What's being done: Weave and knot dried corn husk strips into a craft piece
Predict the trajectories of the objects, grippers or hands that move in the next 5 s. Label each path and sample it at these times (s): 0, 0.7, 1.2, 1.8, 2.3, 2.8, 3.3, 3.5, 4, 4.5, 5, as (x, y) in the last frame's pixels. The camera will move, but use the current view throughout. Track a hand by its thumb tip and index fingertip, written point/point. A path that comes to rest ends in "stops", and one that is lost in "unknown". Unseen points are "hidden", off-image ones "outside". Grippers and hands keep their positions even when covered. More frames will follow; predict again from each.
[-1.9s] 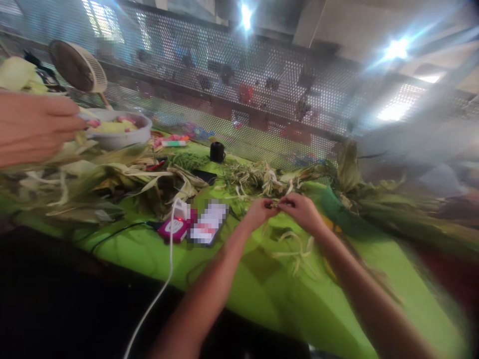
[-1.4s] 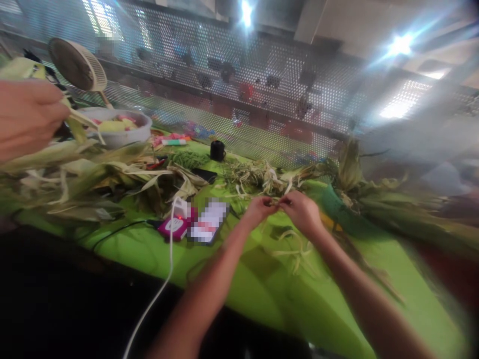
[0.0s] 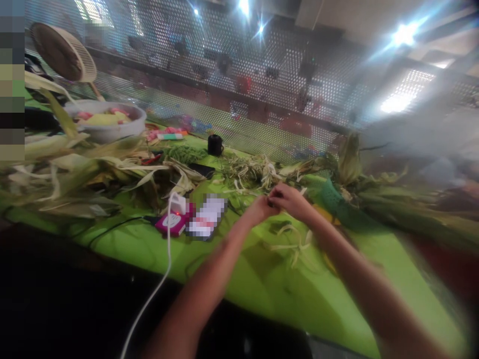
knotted pale corn husk strips: (271, 201) (276, 200) (276, 202) (273, 202) (271, 201) (281, 198) (281, 195) stops
left hand: (280, 211)/(273, 213) (286, 211)/(279, 212) (285, 213)/(280, 212) (281, 213)/(279, 213) (282, 212)/(278, 213) (284, 202)/(282, 202) (279, 189)/(280, 193) (278, 190)/(280, 192) (285, 196)/(284, 194) (276, 189)/(275, 189) (277, 189)/(276, 192)
right hand: (271, 199)/(271, 200) (277, 196)/(277, 197) (278, 199)/(277, 197) (279, 204)/(276, 201) (273, 198)/(274, 200) (291, 182)/(290, 170) (288, 197)/(288, 195) (290, 196)/(287, 193) (290, 194)/(285, 189) (284, 195)/(278, 201) (285, 190)/(278, 193)

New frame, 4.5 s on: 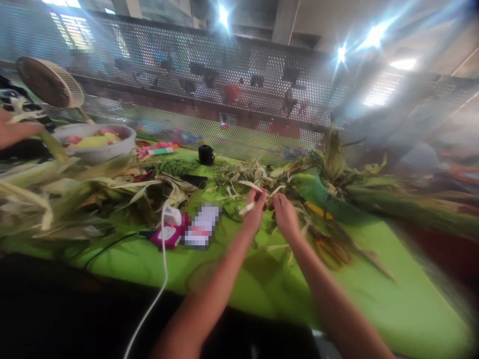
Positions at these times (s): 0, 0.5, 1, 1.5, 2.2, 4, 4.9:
left hand: (265, 192)/(265, 192) (266, 192)/(265, 195) (265, 191)/(265, 195) (258, 188)/(259, 194) (264, 190)/(263, 201) (266, 192)/(266, 201) (281, 207)/(274, 207)
right hand: (274, 196)/(269, 203) (273, 192)/(268, 195) (271, 192)/(272, 198) (281, 189)/(279, 195) (268, 200)/(271, 203) (273, 198)/(277, 203) (272, 196)/(273, 196)

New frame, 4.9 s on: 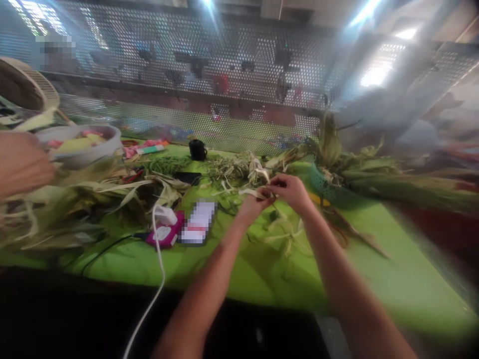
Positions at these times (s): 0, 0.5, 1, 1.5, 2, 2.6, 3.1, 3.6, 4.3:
left hand: (277, 198)/(269, 198) (272, 197)/(270, 197) (273, 200)/(272, 197) (270, 188)/(270, 188) (263, 184)/(264, 187) (261, 185)/(263, 195) (261, 184)/(263, 193) (269, 193)/(272, 191) (266, 187)/(265, 188)
right hand: (267, 187)/(268, 187) (265, 193)/(264, 188) (263, 192)/(259, 193) (273, 188)/(275, 186) (270, 185)/(274, 191) (265, 195)/(269, 197) (272, 195)/(274, 197) (270, 197)/(271, 192) (269, 188)/(270, 187)

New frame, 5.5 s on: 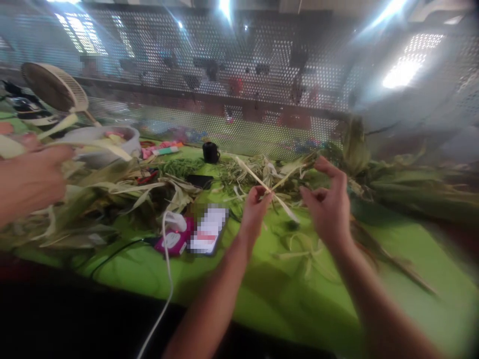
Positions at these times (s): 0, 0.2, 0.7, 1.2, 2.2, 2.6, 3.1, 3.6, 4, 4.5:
knotted pale corn husk strips: (270, 191) (272, 192) (275, 194) (278, 194) (274, 193) (277, 196) (279, 197) (280, 196) (283, 198) (277, 197)
left hand: (275, 193)/(269, 192) (276, 194)/(270, 191) (282, 201)/(281, 193) (284, 200)/(280, 199) (272, 189)/(274, 192) (276, 192)/(278, 195) (279, 194)/(280, 197) (287, 202)/(282, 197) (290, 208)/(287, 206) (282, 199)/(279, 200)
right hand: (299, 192)/(311, 171) (278, 200)/(279, 195) (280, 190)/(285, 197) (283, 190)/(286, 194) (279, 192)/(282, 198) (276, 200)/(280, 203) (279, 204)/(279, 203) (286, 194)/(287, 197) (285, 191)/(287, 197) (287, 192)/(285, 200)

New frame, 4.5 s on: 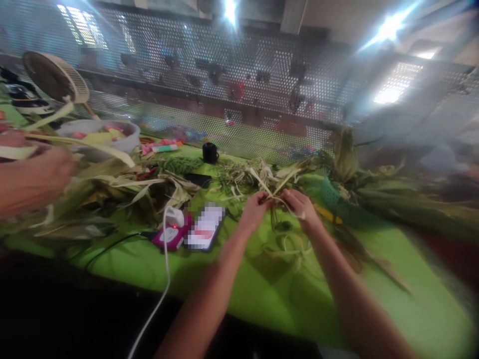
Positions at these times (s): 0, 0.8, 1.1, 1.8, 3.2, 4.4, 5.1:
left hand: (278, 200)/(274, 201) (274, 198)/(270, 204) (269, 194)/(266, 199) stops
right hand: (282, 194)/(280, 201) (271, 193)/(272, 197) (276, 193)/(277, 196) unknown

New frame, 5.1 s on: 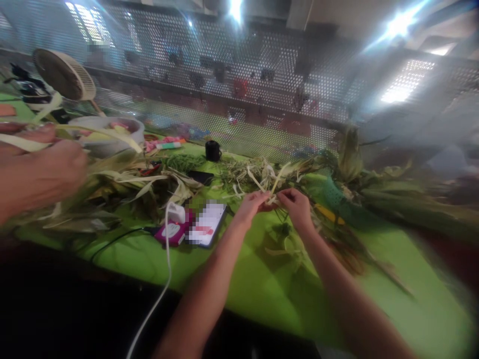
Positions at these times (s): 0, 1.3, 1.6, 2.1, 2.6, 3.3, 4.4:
left hand: (272, 192)/(268, 201) (277, 201)/(273, 200) (277, 201)/(273, 200) (273, 194)/(271, 200) (277, 199)/(273, 200) (276, 200)/(273, 200) (269, 196)/(267, 197)
right hand: (278, 194)/(278, 196) (278, 195)/(278, 197) (278, 195)/(278, 197) (277, 195)/(278, 197) (277, 195)/(278, 197) (277, 196)/(277, 197) (278, 204)/(277, 192)

